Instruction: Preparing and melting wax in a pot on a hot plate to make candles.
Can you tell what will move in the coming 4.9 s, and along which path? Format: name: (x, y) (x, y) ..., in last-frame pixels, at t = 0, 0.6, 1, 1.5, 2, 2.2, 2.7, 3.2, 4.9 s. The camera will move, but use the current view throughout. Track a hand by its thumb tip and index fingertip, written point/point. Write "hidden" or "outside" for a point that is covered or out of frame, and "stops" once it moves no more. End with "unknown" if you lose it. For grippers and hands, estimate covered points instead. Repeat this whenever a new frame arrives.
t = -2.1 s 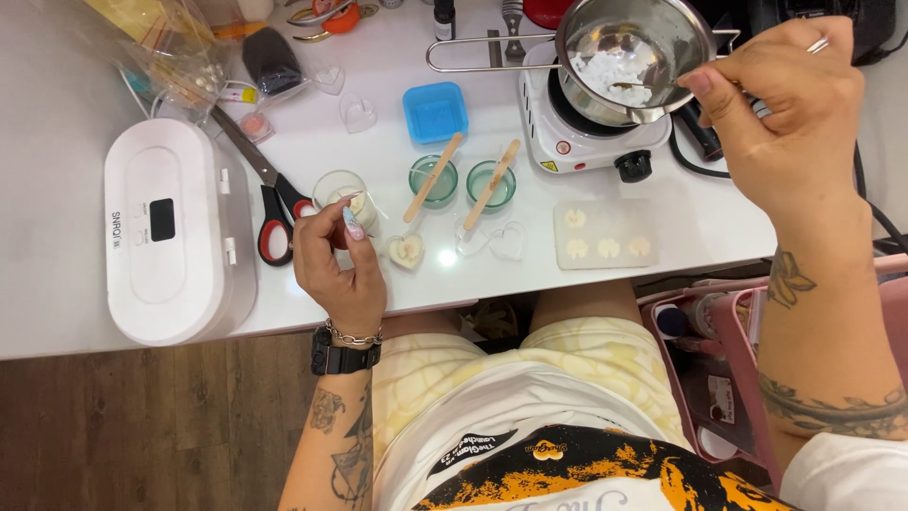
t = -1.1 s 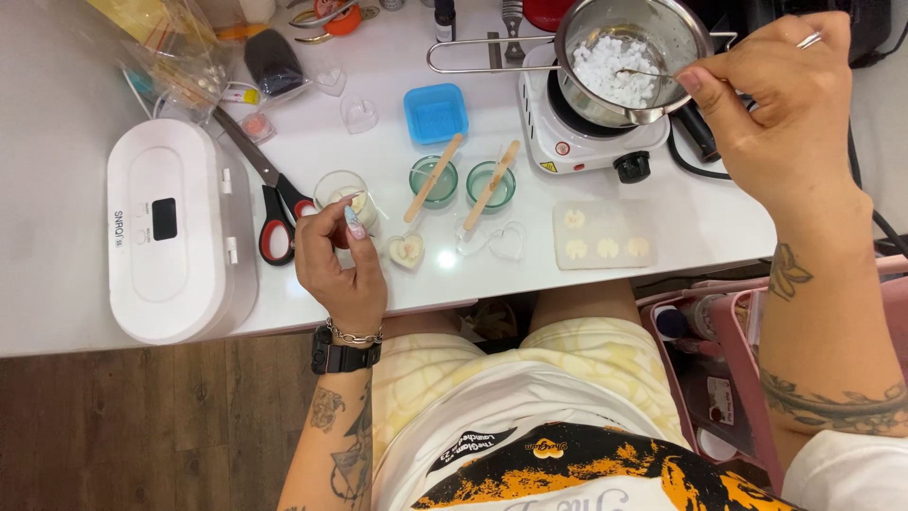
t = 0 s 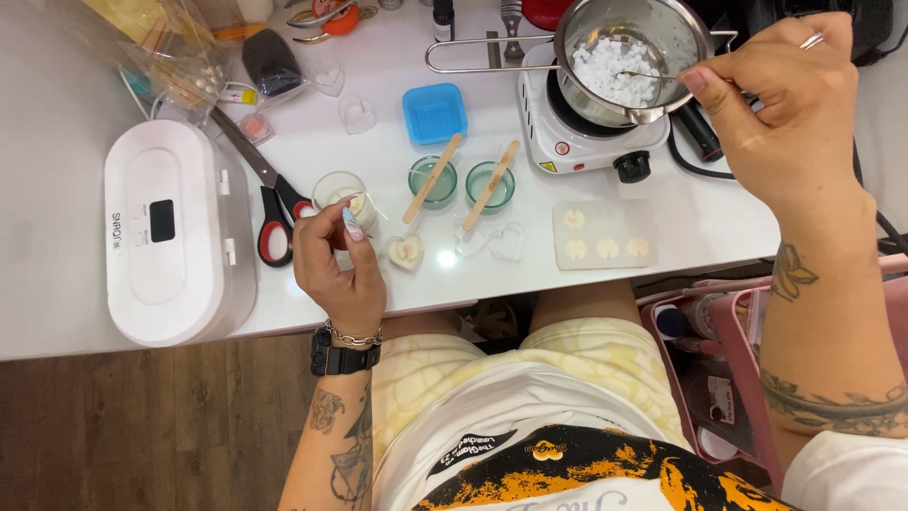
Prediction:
long thin gold spoon: (672, 78) (675, 78) (693, 61) (708, 37) (709, 25) (710, 19) (706, 26) (731, 11) (681, 75)
left hand: (354, 222)/(346, 203) (354, 220)/(346, 202) (352, 221)/(345, 202) (350, 219)/(345, 199) (324, 225)/(335, 211) (333, 233)/(340, 219) (355, 249)/(346, 225) (350, 242)/(335, 222) unknown
right hand: (712, 99)/(706, 94) (714, 94)/(706, 93) (769, 53)/(739, 65) (759, 21)/(747, 55) (736, 61)/(751, 24) (737, 55)/(745, 7) (736, 42)/(745, 27) (762, 25)/(765, 13) (723, 76)/(729, 77)

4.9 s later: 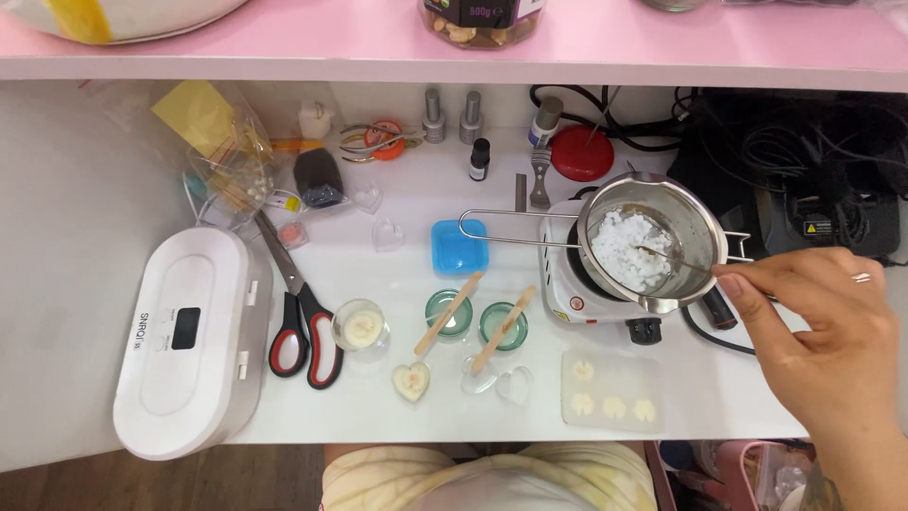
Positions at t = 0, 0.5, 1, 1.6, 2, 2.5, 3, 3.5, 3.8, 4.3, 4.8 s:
long thin gold spoon: (690, 265) (695, 269) (708, 292) (717, 297) (724, 285) (693, 271) (672, 266) (698, 271) (695, 266) (676, 260) (678, 264)
right hand: (727, 279)/(733, 279) (730, 280)/(737, 278) (733, 307)/(732, 299) (752, 312)/(752, 307) (753, 299)/(754, 289) (720, 287)/(727, 278) (688, 272)/(697, 271) (725, 276)/(732, 279) (723, 277)/(732, 275) (692, 284)/(701, 273) (691, 287)/(706, 278)

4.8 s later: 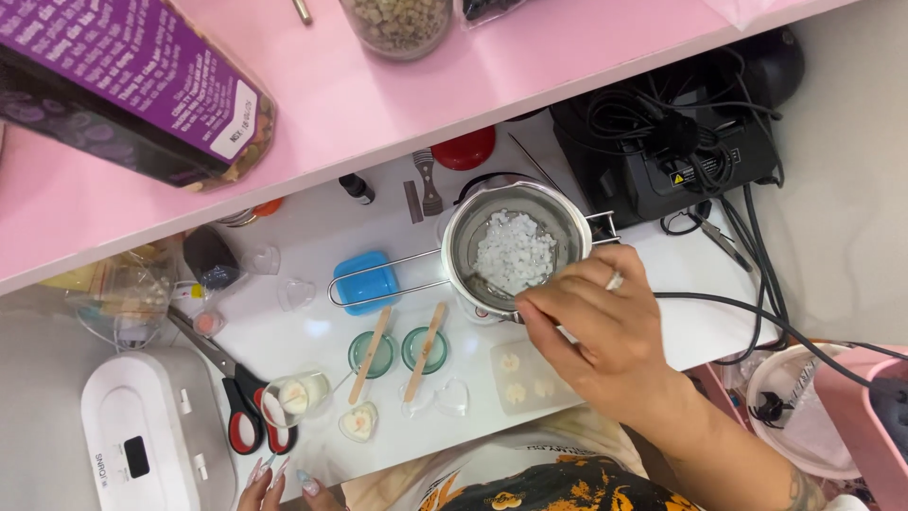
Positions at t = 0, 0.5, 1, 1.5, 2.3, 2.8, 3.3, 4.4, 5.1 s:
long thin gold spoon: (504, 292) (569, 258) (561, 281) (576, 221) (586, 240) (547, 274) (580, 257) (582, 268) (573, 270)
left hand: (249, 492)/(232, 488) (305, 456)/(284, 447) (307, 438)/(281, 431) stops
right hand: (524, 308)/(527, 302) (590, 295)/(581, 271) (566, 312)/(570, 310) (595, 252)/(609, 262) (592, 269)/(599, 278) (550, 306)/(555, 304) (590, 282)/(603, 294) (583, 294)/(604, 307) (582, 301)/(586, 301)

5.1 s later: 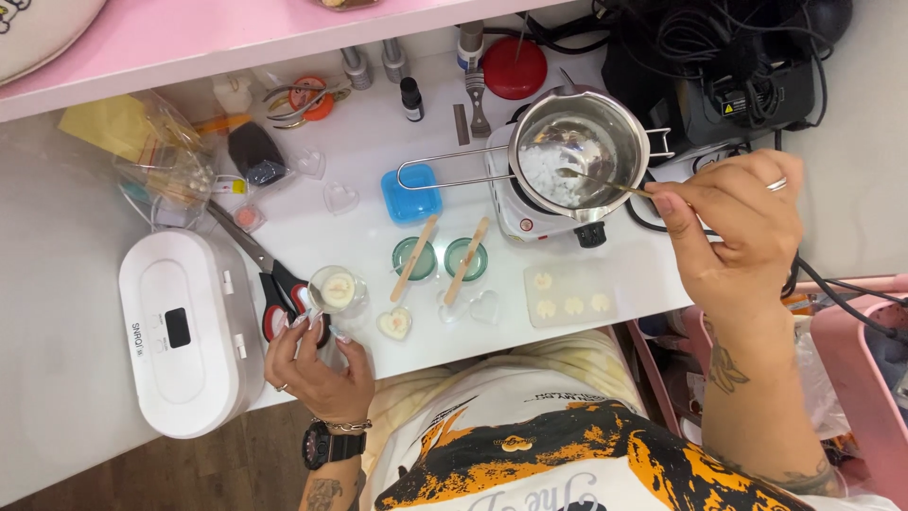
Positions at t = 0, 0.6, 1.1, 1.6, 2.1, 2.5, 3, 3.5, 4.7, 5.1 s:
right hand: (651, 191)/(654, 192) (666, 186)/(658, 190) (645, 209)/(652, 196) (676, 229)/(678, 214) (584, 249)/(613, 239) (584, 245)/(608, 247) (590, 243)/(605, 247) stops

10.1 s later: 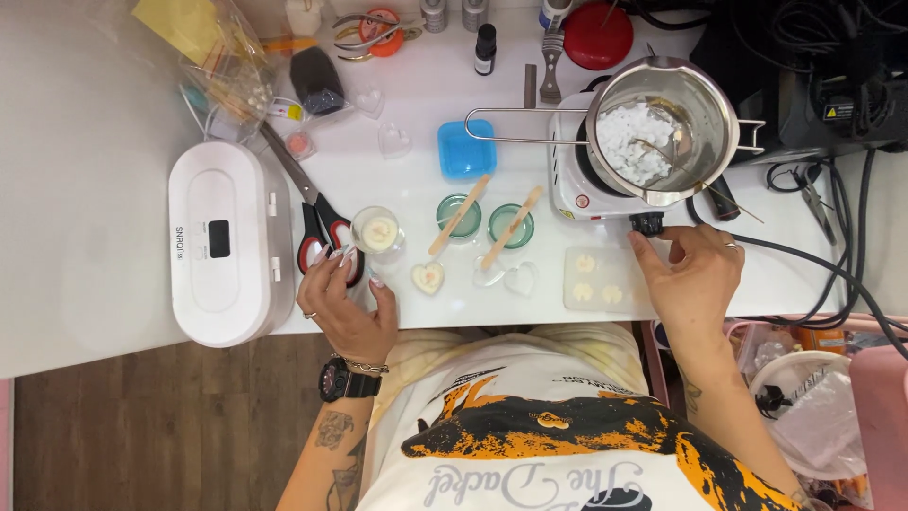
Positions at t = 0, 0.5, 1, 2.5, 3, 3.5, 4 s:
clear plastic heart mold: (521, 278) (521, 278) (521, 278) (521, 278) (530, 273) (539, 271) (537, 258)
clear plastic heart mold: (488, 271) (488, 271) (488, 271) (488, 271) (484, 274) (488, 273) (502, 294)
left hand: (371, 281)/(347, 255) (370, 282)/(347, 255) (371, 281)/(347, 254) (461, 323)/(431, 289) (487, 297)/(479, 276) (476, 303)/(487, 283) (471, 321)/(492, 296)
right hand: (631, 239)/(658, 244) (629, 240)/(660, 244) (630, 240)/(659, 245) (655, 259)/(637, 273) (531, 294)/(539, 258) (535, 297)/(550, 261) (537, 283)/(539, 255)

